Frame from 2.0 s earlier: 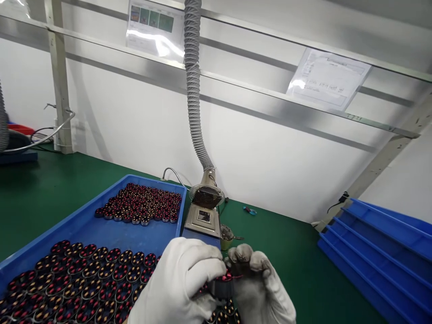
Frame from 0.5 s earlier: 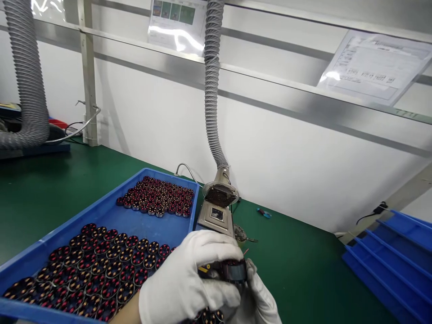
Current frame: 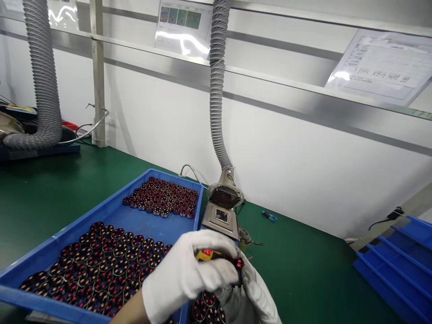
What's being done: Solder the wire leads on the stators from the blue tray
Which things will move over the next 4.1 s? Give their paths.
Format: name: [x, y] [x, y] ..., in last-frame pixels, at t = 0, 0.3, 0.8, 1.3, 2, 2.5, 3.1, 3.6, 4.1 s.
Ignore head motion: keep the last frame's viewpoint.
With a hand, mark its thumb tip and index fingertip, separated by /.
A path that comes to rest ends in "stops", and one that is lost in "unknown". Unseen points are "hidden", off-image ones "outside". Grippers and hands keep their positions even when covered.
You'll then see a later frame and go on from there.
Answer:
black stator with red windings: [235, 268] [230, 268] [237, 264] [232, 266] [234, 273] [240, 264] [234, 270] [224, 270] [216, 267]
left hand: [229, 257]/[235, 255] [220, 247]/[226, 243] [220, 252]/[225, 236] [228, 259]/[236, 255] [211, 247]/[215, 243] [220, 251]/[226, 233] [223, 258]/[230, 241] [221, 254]/[228, 235] [221, 245]/[227, 250]
right hand: [232, 262]/[228, 250] [239, 261]/[230, 247] [251, 261]/[228, 251] [246, 261]/[235, 253] [250, 273]/[234, 253] [230, 267]/[244, 252] [230, 269]/[245, 269] [225, 272]/[239, 271] [215, 270]/[227, 268]

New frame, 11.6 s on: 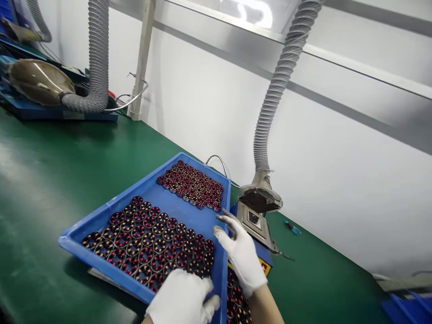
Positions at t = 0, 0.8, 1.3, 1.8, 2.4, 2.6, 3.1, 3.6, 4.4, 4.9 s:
black stator with copper windings: hidden [201, 310] outside outside outside outside outside outside outside outside
left hand: [214, 291]/[207, 296] outside outside outside/[393, 311] [334, 318]/outside [327, 311]/[373, 322] outside outside outside outside
right hand: [216, 226]/[216, 217] outside outside/[391, 322] outside/[377, 317] outside/[331, 282] outside/[336, 294] outside outside outside outside

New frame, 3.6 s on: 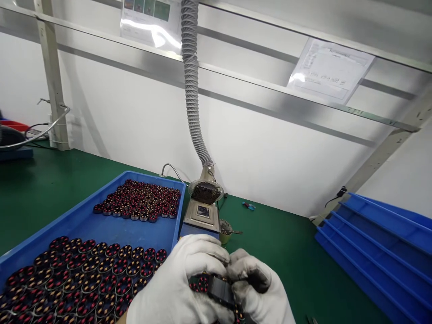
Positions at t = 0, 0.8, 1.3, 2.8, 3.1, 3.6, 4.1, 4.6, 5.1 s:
black stator with copper windings: [221, 291] [223, 303] [221, 281] [213, 260] [210, 261] [207, 263] [208, 258] [202, 259] [203, 262]
left hand: [237, 312]/[229, 277] [210, 303]/[216, 283] [212, 269]/[218, 275] [221, 271]/[225, 258] [217, 273]/[216, 244] [209, 252]/[215, 257] [208, 273]/[217, 245] [188, 234]/[195, 234] [203, 256]/[210, 250]
right hand: [233, 285]/[228, 285] [247, 293]/[229, 288] [260, 257]/[257, 255] [220, 255]/[211, 241] [227, 251]/[208, 246] [214, 255]/[203, 244] [218, 254]/[206, 243] [209, 254]/[204, 246] [202, 254]/[203, 240]

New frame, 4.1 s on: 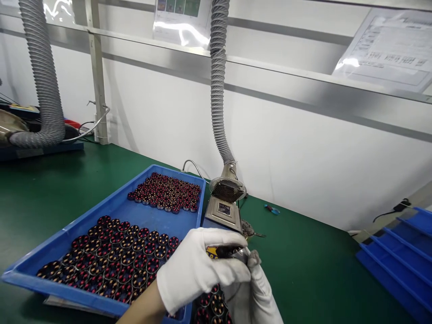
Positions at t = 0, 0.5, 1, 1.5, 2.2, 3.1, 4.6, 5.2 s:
left hand: [240, 271]/[248, 245] [218, 229]/[225, 230] [234, 253]/[242, 248] [229, 254]/[242, 254] [214, 226]/[222, 224] [222, 260]/[235, 248] [226, 250]/[234, 265] [223, 228]/[223, 227]
right hand: [248, 253]/[233, 240] [240, 252]/[231, 244] [230, 251]/[229, 238] [238, 254]/[236, 244] [254, 255]/[246, 249] [250, 254]/[240, 245] [241, 265]/[248, 243] [234, 262]/[244, 261]

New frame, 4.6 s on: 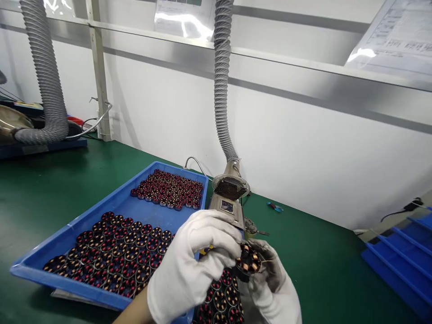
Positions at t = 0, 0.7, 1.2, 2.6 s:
black stator with copper windings: [248, 260] [249, 259] [246, 260] [246, 215]
left hand: [232, 249]/[241, 266] [229, 228]/[228, 226] [230, 235]/[229, 219] unknown
right hand: [247, 265]/[254, 242] [239, 261]/[249, 261] [233, 258]/[249, 266] [242, 212]/[246, 205]

